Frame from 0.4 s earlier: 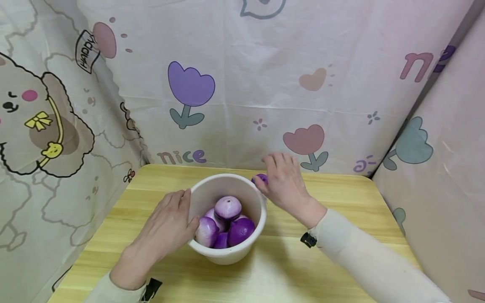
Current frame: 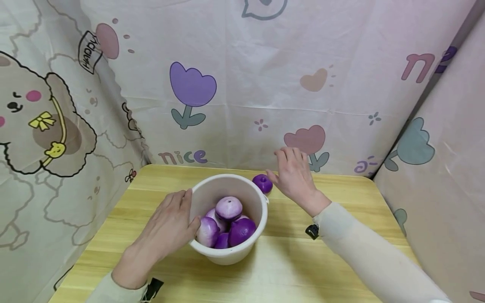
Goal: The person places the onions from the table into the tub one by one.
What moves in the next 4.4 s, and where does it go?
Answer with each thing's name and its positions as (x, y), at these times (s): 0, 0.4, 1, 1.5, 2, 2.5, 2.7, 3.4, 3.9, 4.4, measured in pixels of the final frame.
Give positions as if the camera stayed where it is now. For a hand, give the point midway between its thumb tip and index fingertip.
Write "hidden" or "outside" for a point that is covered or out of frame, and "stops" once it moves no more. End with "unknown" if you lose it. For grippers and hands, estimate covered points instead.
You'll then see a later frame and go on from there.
purple onion: (262, 184) (262, 184) (262, 184) (262, 184) (260, 184) (261, 184) (262, 184) (267, 178) (272, 176) (275, 174)
right hand: (267, 163) (269, 164) (264, 173) (258, 182) (256, 186) (258, 186) (258, 186) (264, 180) (268, 179) (271, 176)

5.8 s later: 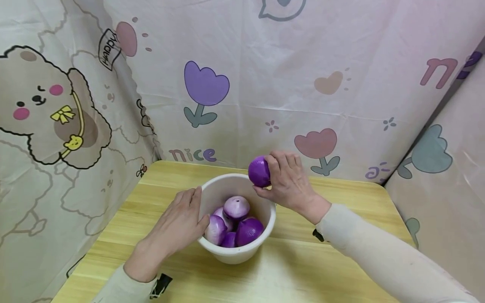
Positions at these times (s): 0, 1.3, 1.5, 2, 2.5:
purple onion: (261, 172) (238, 199) (233, 206) (228, 212) (228, 212)
right hand: (256, 173) (230, 201) (227, 204) (228, 203) (230, 195)

